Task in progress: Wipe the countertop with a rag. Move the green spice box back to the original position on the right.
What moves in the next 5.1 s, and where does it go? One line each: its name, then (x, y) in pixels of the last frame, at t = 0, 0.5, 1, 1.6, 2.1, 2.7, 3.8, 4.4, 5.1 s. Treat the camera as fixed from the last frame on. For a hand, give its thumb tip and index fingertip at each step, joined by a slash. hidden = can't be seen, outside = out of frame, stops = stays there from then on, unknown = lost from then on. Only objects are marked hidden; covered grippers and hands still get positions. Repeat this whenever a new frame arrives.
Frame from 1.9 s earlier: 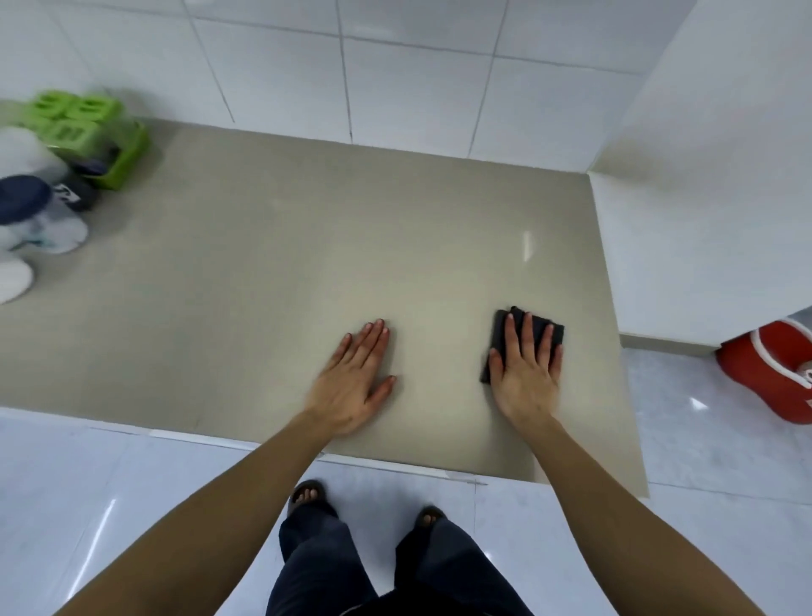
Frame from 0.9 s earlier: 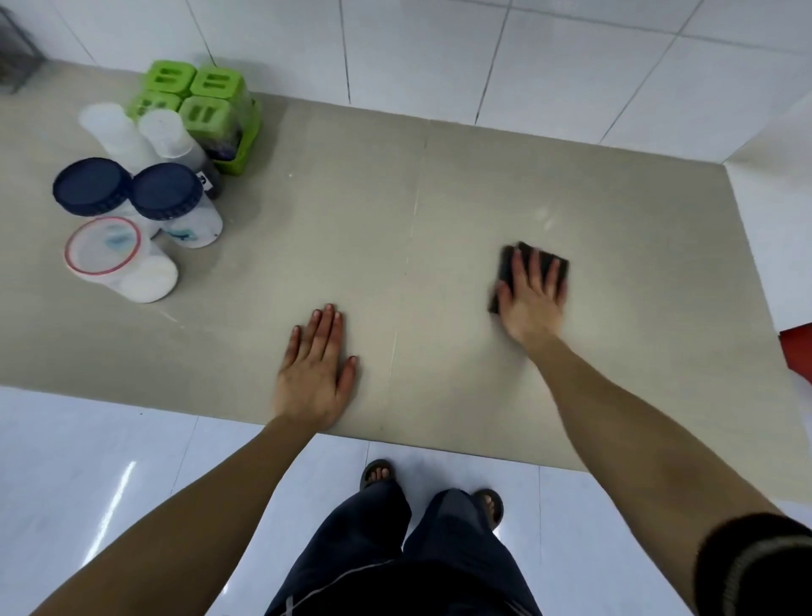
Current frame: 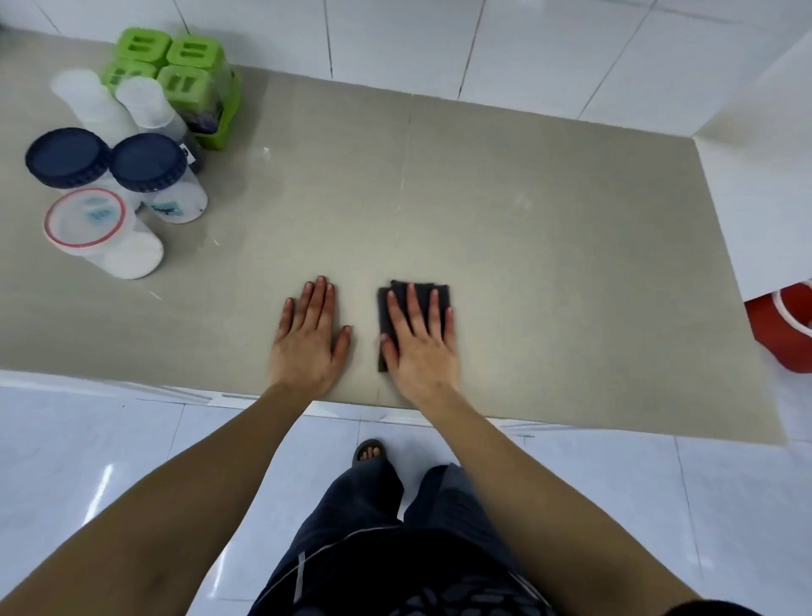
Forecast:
dark folded rag: (414, 320) (520, 379) (540, 392) (642, 354) (701, 391) (693, 387) hidden hidden hidden
green spice box: (175, 86) (175, 86) (175, 86) (175, 86) (175, 86) (175, 86) (175, 86) (185, 96) (244, 79)
left hand: (344, 328)/(326, 287) (451, 349)/(447, 314) (523, 361)/(510, 344) (651, 333)/(664, 321) (661, 385)/(663, 361) (666, 391)/(671, 349) (119, 33)/(117, 29) (100, 90)/(116, 97) (173, 69)/(189, 68)
right hand: (388, 337)/(395, 296) (506, 399)/(502, 356) (553, 407)/(578, 396) (642, 377)/(645, 369) (717, 373)/(723, 357) (705, 397)/(711, 363) (278, 132)/(279, 134) (239, 102)/(233, 96) (305, 100)/(305, 93)

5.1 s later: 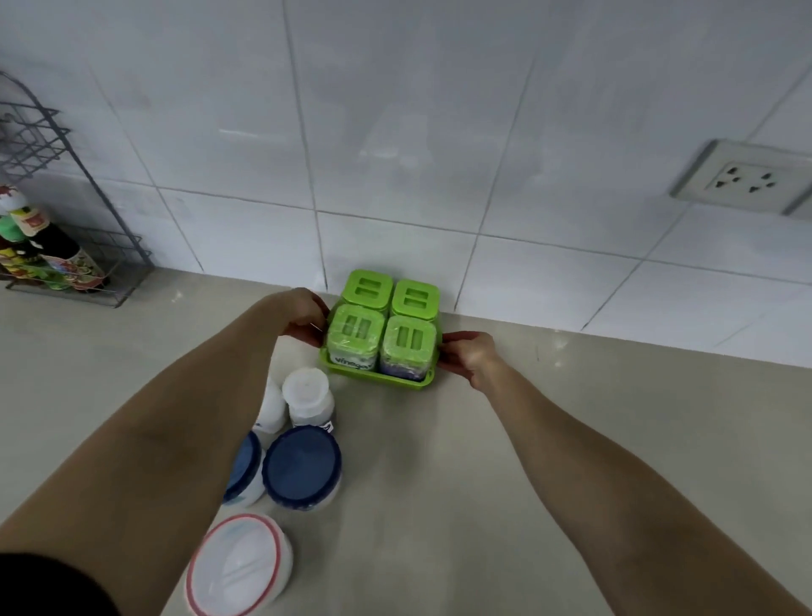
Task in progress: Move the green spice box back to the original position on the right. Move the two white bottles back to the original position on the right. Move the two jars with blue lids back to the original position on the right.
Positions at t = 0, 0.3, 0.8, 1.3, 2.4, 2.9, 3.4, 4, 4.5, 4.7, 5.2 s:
green spice box: (383, 330) (449, 337) (449, 334) (458, 336) stops
white salt bottle: (270, 406) (270, 406) (270, 406) (270, 406) (309, 386) (527, 372) (540, 317) (525, 313) stops
white bottle with dark contents: (310, 399) (310, 399) (310, 399) (310, 399) (384, 391) (590, 379) (578, 325) (555, 317) stops
left hand: (324, 333)/(335, 326) (387, 335)/(398, 333) (390, 337)/(398, 335) (373, 320)/(373, 304) (312, 392)/(320, 347) (533, 367)/(531, 325) (548, 318)/(541, 279) (533, 311)/(525, 277) (531, 312)/(526, 277) (517, 319)/(514, 281) (278, 434)/(294, 374)
right hand: (447, 355)/(443, 344) (506, 360)/(503, 348) (502, 353)/(503, 343) (494, 302)/(489, 293) (387, 408)/(388, 363) (613, 383)/(601, 345) (600, 325)/(592, 295) (571, 316)/(568, 289) (579, 313)/(571, 289) (576, 313)/(567, 287) (370, 463)/(357, 395)

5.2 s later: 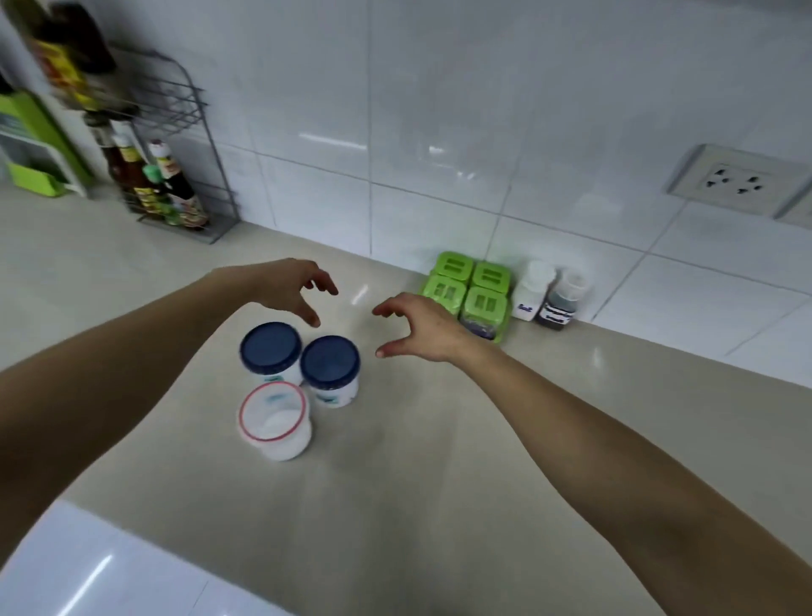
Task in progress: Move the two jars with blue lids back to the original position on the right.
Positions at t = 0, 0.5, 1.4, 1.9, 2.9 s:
jar with blue lid: (273, 354) (272, 356) (522, 351) (606, 335) (607, 318)
jar with blue lid: (331, 370) (318, 373) (595, 375) (659, 350) (654, 331)
left hand: (311, 330)/(329, 295) (252, 386)/(288, 326) (529, 372)/(519, 326) (621, 347)/(581, 310) (605, 326)/(605, 300)
right hand: (374, 360)/(373, 315) (316, 405)/(327, 341) (585, 397)/(598, 342) (641, 362)/(661, 329) (647, 342)/(653, 314)

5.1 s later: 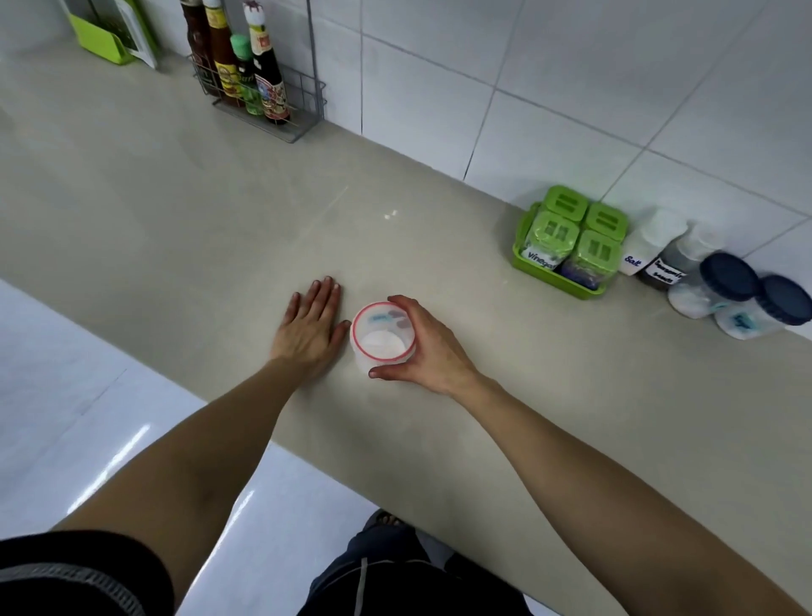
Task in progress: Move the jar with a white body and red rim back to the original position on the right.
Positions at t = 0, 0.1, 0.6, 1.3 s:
white jar with red rim: (383, 337) (384, 337) (524, 341) outside
left hand: (342, 321)/(332, 285) (342, 320)/(333, 284) (452, 318)/(445, 280) (704, 380)/(697, 344)
right hand: (369, 378)/(391, 300) (370, 377)/(393, 300) (502, 375)/(535, 307) outside

